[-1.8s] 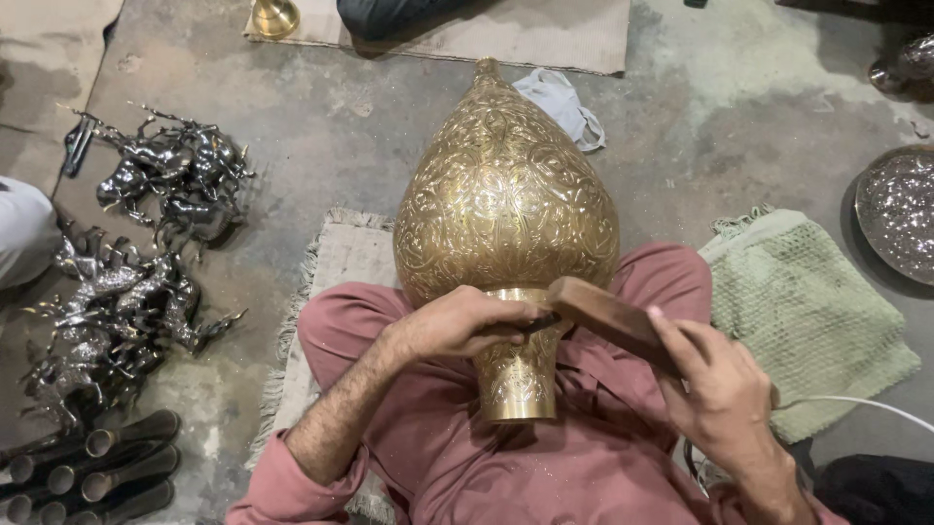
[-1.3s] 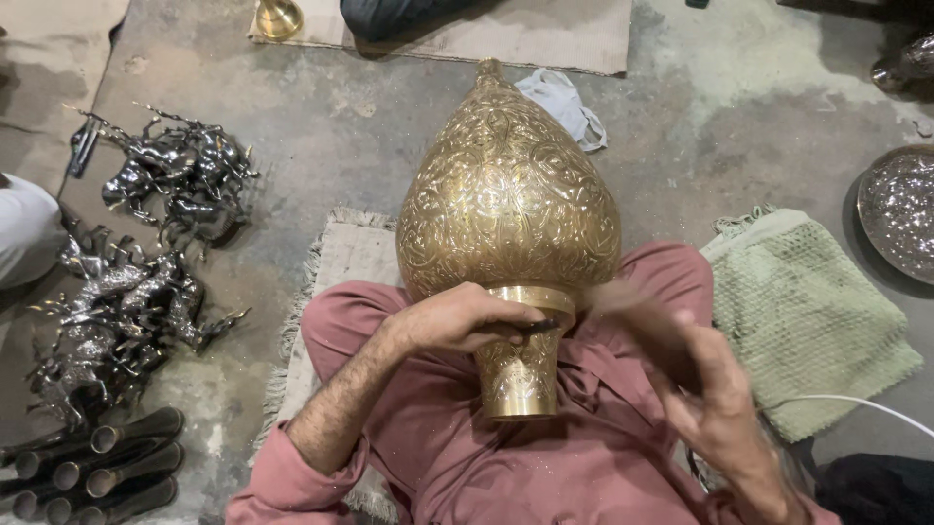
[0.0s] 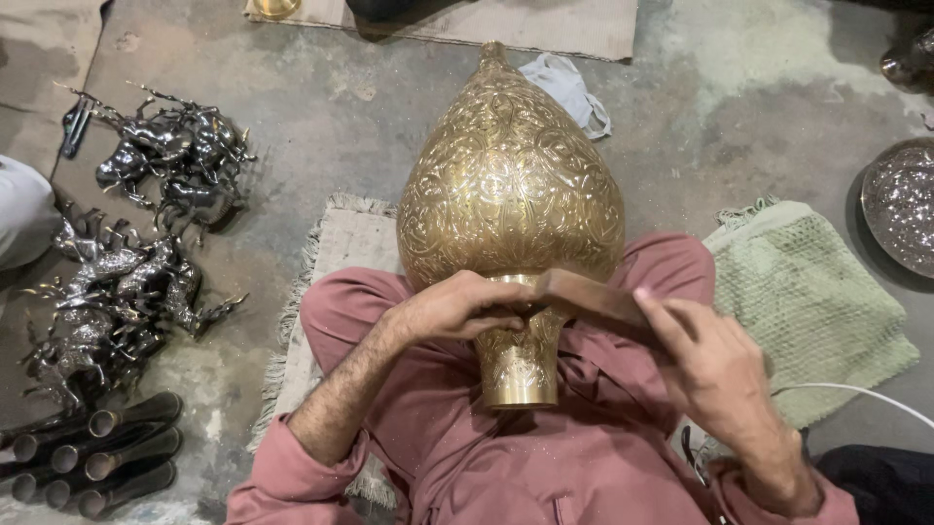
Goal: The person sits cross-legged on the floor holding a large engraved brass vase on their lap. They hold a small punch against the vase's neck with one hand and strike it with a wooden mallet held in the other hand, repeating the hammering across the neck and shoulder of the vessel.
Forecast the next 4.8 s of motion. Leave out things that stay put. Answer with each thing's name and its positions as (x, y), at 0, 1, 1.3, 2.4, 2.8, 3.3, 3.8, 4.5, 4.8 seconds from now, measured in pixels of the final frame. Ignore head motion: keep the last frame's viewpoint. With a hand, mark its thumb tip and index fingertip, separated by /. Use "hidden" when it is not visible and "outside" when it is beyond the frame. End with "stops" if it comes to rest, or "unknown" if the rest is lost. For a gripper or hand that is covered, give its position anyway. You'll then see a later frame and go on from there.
dark wooden mallet stick: (630, 315) (691, 297) (667, 303) (662, 304) (677, 306) (705, 326) (621, 282) (570, 268) (565, 268)
small dark metal punch: (525, 306) (537, 304) (537, 303) (531, 308) (532, 311) (441, 305) (484, 300) (496, 298) (496, 300)
left hand: (518, 327)/(546, 295) (520, 325)/(544, 294) (518, 327)/(541, 297) (513, 326)/(537, 300) (509, 327)/(539, 304) (455, 325)/(455, 300) (489, 325)/(494, 289) (494, 328)/(498, 295) (494, 328)/(499, 300)
right hand: (654, 348)/(646, 295) (660, 337)/(709, 269) (660, 331)/(678, 275) (648, 339)/(672, 275) (655, 343)/(702, 280) (644, 342)/(671, 305) (628, 329)/(644, 283) (622, 297)/(601, 230) (617, 288)/(596, 237)

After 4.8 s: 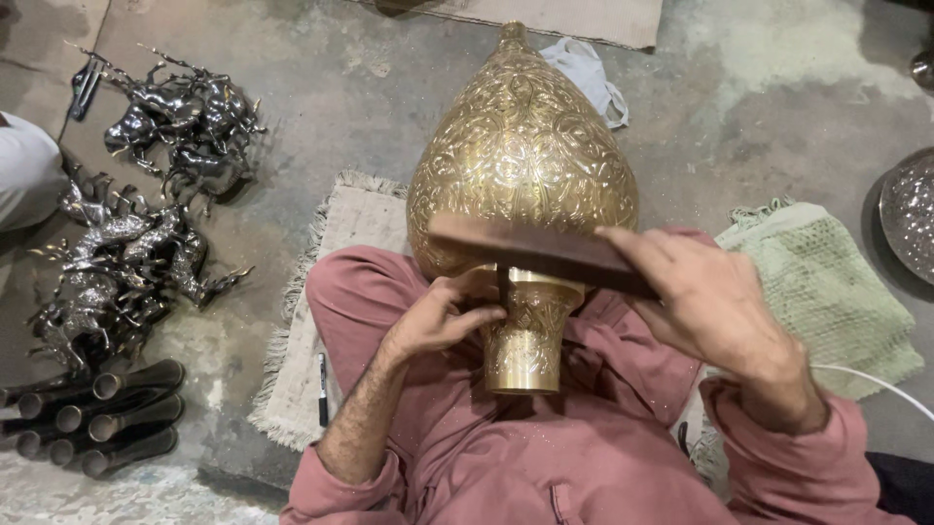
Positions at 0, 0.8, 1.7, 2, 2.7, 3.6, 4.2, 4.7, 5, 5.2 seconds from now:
dark wooden mallet stick: (576, 258) (597, 228) (601, 281) (611, 250) (617, 270) (596, 280) (612, 239) (591, 271) (600, 243) (593, 255)
small dark metal punch: (504, 287) (510, 289) (518, 301) (518, 301) (518, 310) (518, 313) (513, 298) (510, 302) (508, 294) (498, 299)
left hand: (500, 315)/(507, 287) (503, 317)/(510, 282) (504, 330)/(521, 300) (509, 324)/(522, 290) (506, 332)/(520, 298) (511, 333)/(515, 314) (503, 326)/(513, 288) (506, 326)/(506, 305) (501, 325)/(508, 289) (493, 316)/(499, 298)
right hand: (628, 281)/(611, 228) (630, 291)/(624, 216) (647, 318)/(635, 254) (654, 291)/(649, 230) (655, 308)/(650, 249) (650, 309)/(635, 250) (647, 292)/(643, 228) (642, 304)/(619, 240) (643, 279)/(629, 227) (643, 275)/(628, 229)

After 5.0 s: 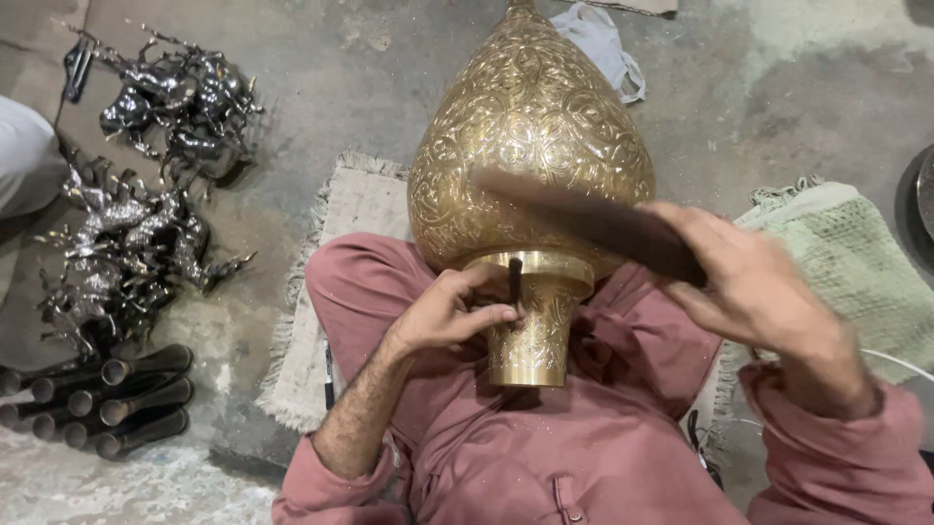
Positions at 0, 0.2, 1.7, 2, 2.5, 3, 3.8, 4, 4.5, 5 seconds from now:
dark wooden mallet stick: (613, 229) (605, 242) (622, 269) (636, 245) (624, 276) (632, 264) (641, 224) (639, 224) (615, 154) (576, 159)
small dark metal punch: (515, 281) (505, 287) (509, 307) (523, 302) (521, 314) (532, 302) (496, 291) (482, 289) (469, 287) (469, 294)
left hand: (507, 314)/(515, 277) (500, 305)/(506, 286) (505, 330)/(517, 314) (512, 328)/(522, 293) (519, 335)/(530, 315) (517, 329)/(533, 289) (510, 307)/(505, 283) (497, 306)/(489, 279) (490, 306)/(478, 279) (492, 304)/(477, 286)
right hand: (659, 268)/(645, 213) (658, 263)/(643, 214) (662, 307)/(635, 235) (674, 284)/(659, 208) (680, 303)/(636, 252) (666, 301)/(633, 229) (665, 264)/(658, 188) (648, 274)/(654, 200) (574, 260)/(591, 185) (544, 178)/(508, 143)

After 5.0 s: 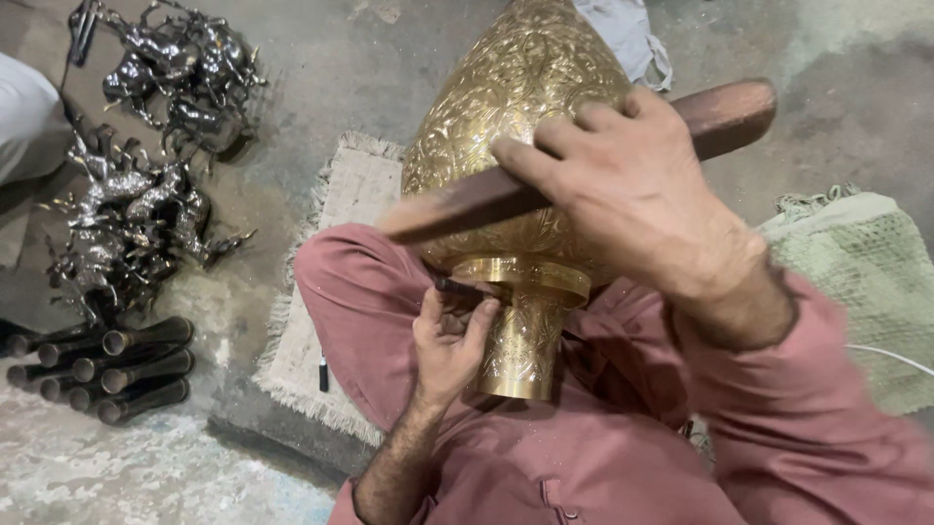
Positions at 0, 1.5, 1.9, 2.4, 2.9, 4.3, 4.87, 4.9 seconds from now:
dark wooden mallet stick: (581, 163) (558, 213) (544, 209) (589, 179) (552, 210) (600, 185) (589, 184) (599, 179)
small dark metal punch: (464, 292) (475, 316) (473, 314) (471, 312) stops
left hand: (488, 303)/(473, 284) (500, 316)/(497, 301) (502, 319)/(500, 301) (500, 317)/(495, 302) stops
right hand: (545, 182)/(508, 140) (559, 265)/(479, 199) (527, 267)/(467, 214) (526, 242)/(468, 179) (550, 256)/(469, 189) (552, 261)/(488, 177) (530, 248)/(484, 185) (534, 243)/(489, 182)

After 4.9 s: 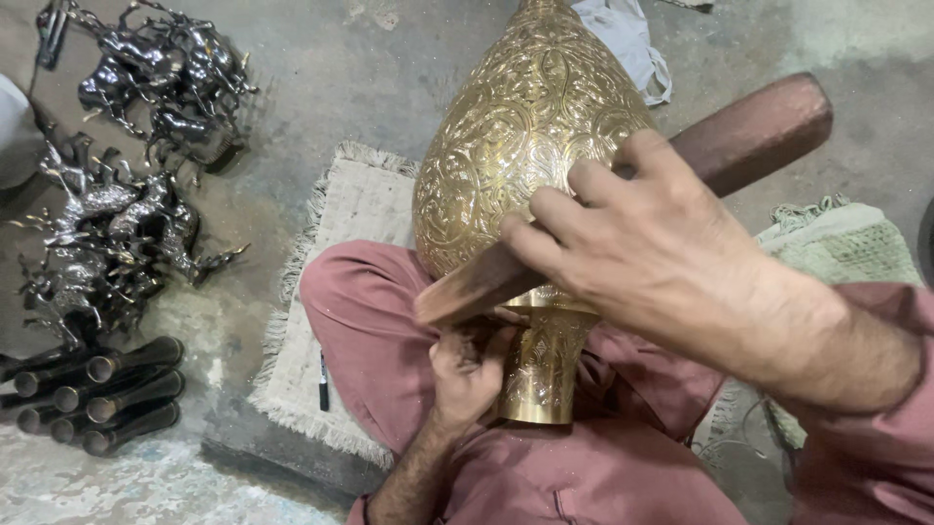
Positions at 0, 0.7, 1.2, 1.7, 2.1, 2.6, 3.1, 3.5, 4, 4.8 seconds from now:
dark wooden mallet stick: (623, 204) (589, 222) (615, 200) (557, 238) (594, 229) (536, 242) (604, 210) (599, 213) (561, 227) (599, 216)
right hand: (555, 266)/(511, 205) (571, 274)/(511, 203) (569, 253)/(524, 190) (558, 279)/(483, 230) (543, 283)/(498, 234) (541, 279)/(479, 232) (557, 258)/(499, 207) (562, 272)/(501, 204) (539, 279)/(485, 224) (552, 275)/(501, 223)

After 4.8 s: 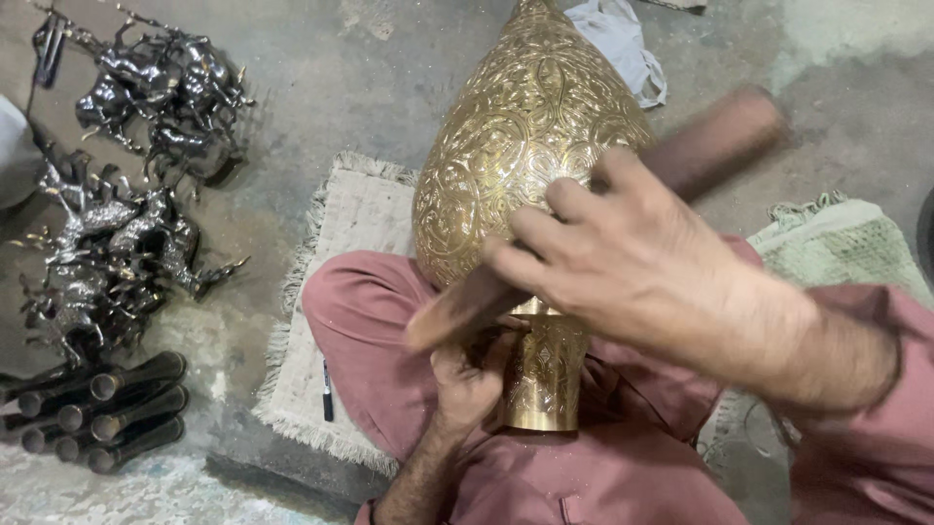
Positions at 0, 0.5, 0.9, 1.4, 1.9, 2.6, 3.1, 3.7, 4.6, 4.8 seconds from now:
dark wooden mallet stick: (598, 222) (546, 245) (555, 243) (595, 230) (547, 260) (655, 294) (676, 289) (693, 279) (687, 263) (716, 291)
small dark metal punch: (487, 335) (481, 334) (483, 332) (485, 333) (487, 333) (437, 303) (522, 303) (525, 305) (529, 307) (521, 306)
left hand: (508, 336)/(503, 316) (502, 335)/(488, 313) (504, 334)/(500, 318) (502, 336)/(493, 318) (502, 335)/(498, 311) (461, 320)/(455, 295) (520, 323)/(535, 289) (522, 331)/(536, 300) (524, 327)/(533, 300) (515, 345)/(536, 314)
right hand: (554, 282)/(501, 232) (557, 276)/(487, 229) (564, 278)/(487, 228) (546, 280)/(494, 233) (547, 293)/(482, 242) (645, 339)/(671, 278) (675, 321)/(675, 247) (680, 281)/(677, 231) (683, 262)/(675, 214) (695, 289)/(657, 247)

